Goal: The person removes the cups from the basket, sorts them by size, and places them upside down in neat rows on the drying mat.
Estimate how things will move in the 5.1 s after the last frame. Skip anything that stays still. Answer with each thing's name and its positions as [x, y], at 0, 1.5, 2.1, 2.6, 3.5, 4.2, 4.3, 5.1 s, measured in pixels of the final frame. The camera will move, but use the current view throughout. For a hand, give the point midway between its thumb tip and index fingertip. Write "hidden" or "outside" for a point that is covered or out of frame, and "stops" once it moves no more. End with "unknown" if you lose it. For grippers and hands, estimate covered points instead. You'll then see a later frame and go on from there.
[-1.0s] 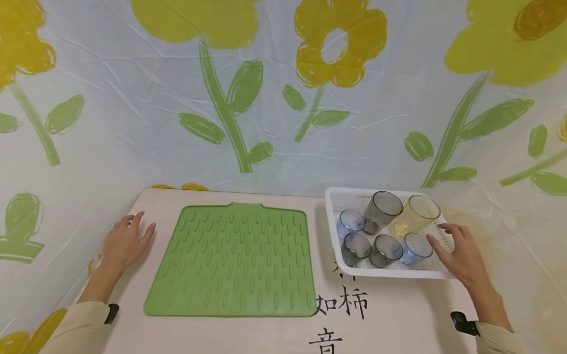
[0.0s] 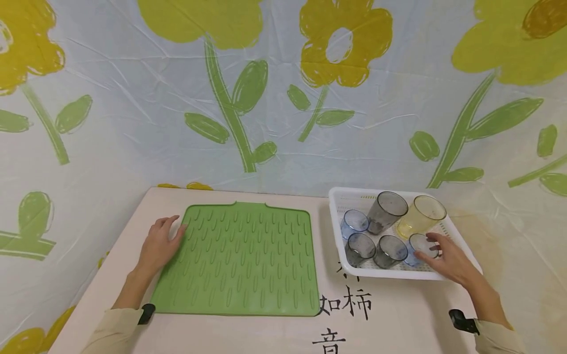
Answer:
small blue glass cup: [421, 250] [427, 242] [421, 233] [397, 225] [353, 220] [318, 221] [313, 221] [293, 225]
left hand: [180, 222] [210, 222] [227, 221] [241, 219] [270, 216] [294, 214] [296, 214] [301, 221]
right hand: [424, 246] [426, 242] [417, 230] [393, 224] [348, 220] [313, 221] [309, 222] [293, 229]

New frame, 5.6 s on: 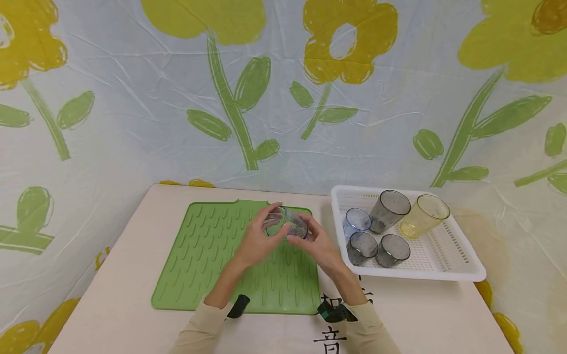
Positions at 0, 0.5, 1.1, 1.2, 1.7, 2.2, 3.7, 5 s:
small blue glass cup: [286, 223] [286, 221] [284, 216] [282, 215] [276, 211] [268, 205] [232, 203] [212, 215]
left hand: [288, 217] [279, 223] [274, 227] [271, 226] [249, 220] [229, 220] [185, 230] [187, 234]
right hand: [292, 227] [292, 221] [281, 212] [279, 212] [274, 206] [267, 201] [230, 200] [207, 211]

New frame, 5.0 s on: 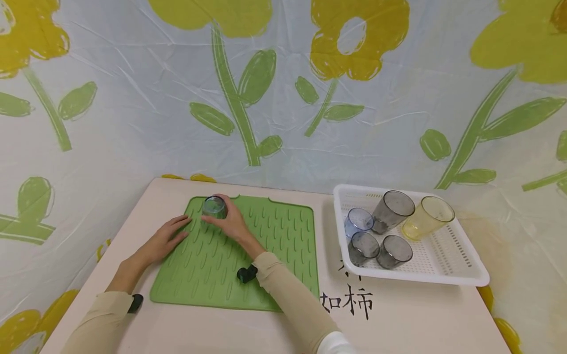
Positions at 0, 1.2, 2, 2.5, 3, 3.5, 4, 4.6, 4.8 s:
right hand: [208, 206] [215, 211] [238, 213] [253, 216] [272, 216] [300, 216] [326, 222] [360, 231] [372, 232]

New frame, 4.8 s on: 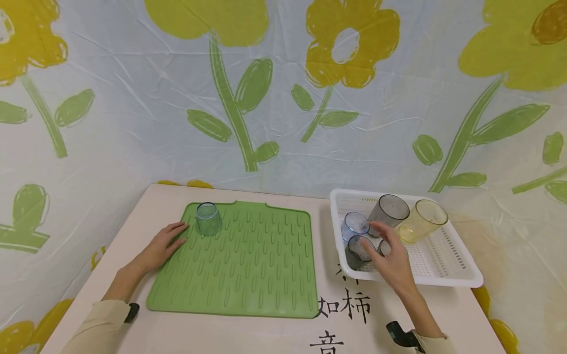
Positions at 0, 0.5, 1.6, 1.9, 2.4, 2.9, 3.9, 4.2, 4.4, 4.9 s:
small gray glass cup: [388, 253] [388, 253] [389, 254] [392, 249] [399, 243] [391, 232] [360, 220] [349, 219] [337, 218] [309, 222]
left hand: [185, 234] [186, 234] [186, 234] [186, 233] [186, 234] [187, 234] [195, 219] [203, 217] [213, 215] [243, 216]
right hand: [368, 235] [389, 244] [386, 255] [389, 251] [395, 240] [388, 232] [358, 219] [346, 218] [333, 217] [304, 221]

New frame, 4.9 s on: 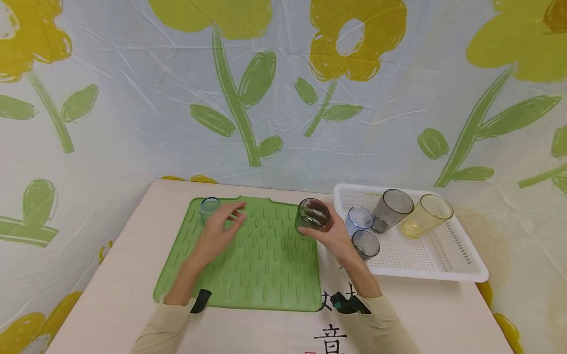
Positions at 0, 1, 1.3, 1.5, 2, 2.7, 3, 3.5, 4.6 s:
small gray glass cup: [313, 216] [281, 221] [278, 224] [275, 223] [274, 224] [275, 223] [273, 220] [273, 213] [256, 204]
left hand: [247, 211] [283, 218] [284, 219] [283, 219] [275, 218] [269, 230] [265, 229] [243, 225] [200, 232]
right hand: [308, 216] [278, 224] [275, 227] [274, 229] [275, 228] [275, 217] [272, 215] [270, 209] [254, 200]

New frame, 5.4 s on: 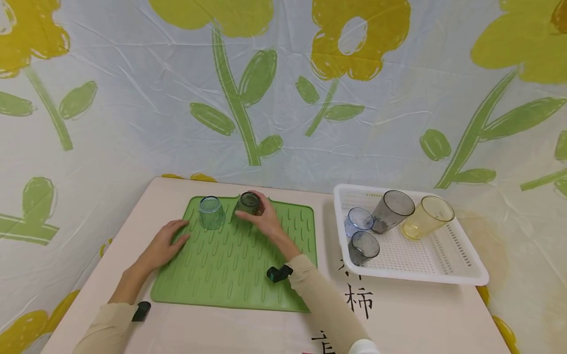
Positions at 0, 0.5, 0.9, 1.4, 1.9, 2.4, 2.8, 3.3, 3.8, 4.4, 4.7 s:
right hand: [244, 203] [236, 207] [237, 209] [250, 211] [262, 214] [285, 216] [308, 219] [337, 223] [362, 234] [364, 244] [362, 251]

